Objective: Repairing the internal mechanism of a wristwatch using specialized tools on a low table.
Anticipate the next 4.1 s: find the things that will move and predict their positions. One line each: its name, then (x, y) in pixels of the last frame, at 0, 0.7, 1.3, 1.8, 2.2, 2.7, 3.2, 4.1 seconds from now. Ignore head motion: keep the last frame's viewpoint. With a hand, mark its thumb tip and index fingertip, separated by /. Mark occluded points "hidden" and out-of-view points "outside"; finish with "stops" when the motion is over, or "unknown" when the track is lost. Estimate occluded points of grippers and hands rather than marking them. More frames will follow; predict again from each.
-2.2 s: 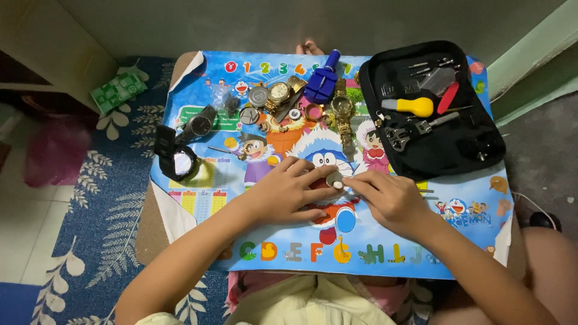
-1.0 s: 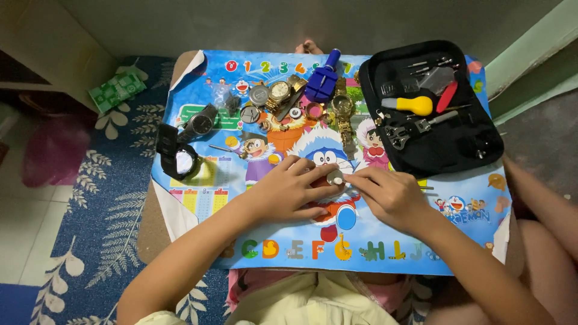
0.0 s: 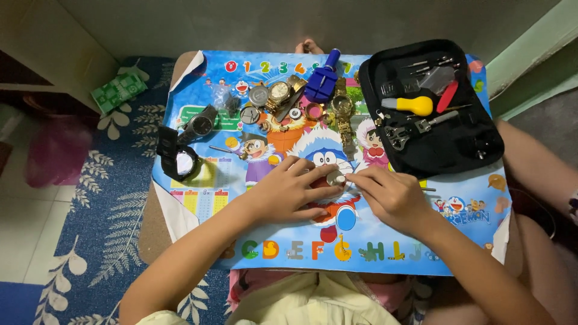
white cotton swab: (344, 179) (343, 181) (346, 179) (345, 178) (346, 178) (345, 178) (344, 179) (336, 194)
left hand: (326, 213)/(339, 189) (327, 213)/(338, 189) (327, 212)/(340, 188) (328, 213)/(339, 189) (327, 211)/(339, 189) (327, 212)/(339, 188) (327, 212)/(339, 189) (336, 199)/(331, 188)
right hand: (359, 182)/(350, 179) (358, 184)/(349, 179) (362, 181)/(349, 177) (362, 181)/(350, 179) (363, 178)/(352, 177) (362, 180)/(350, 177) (359, 179)/(352, 179) (349, 197)/(342, 192)

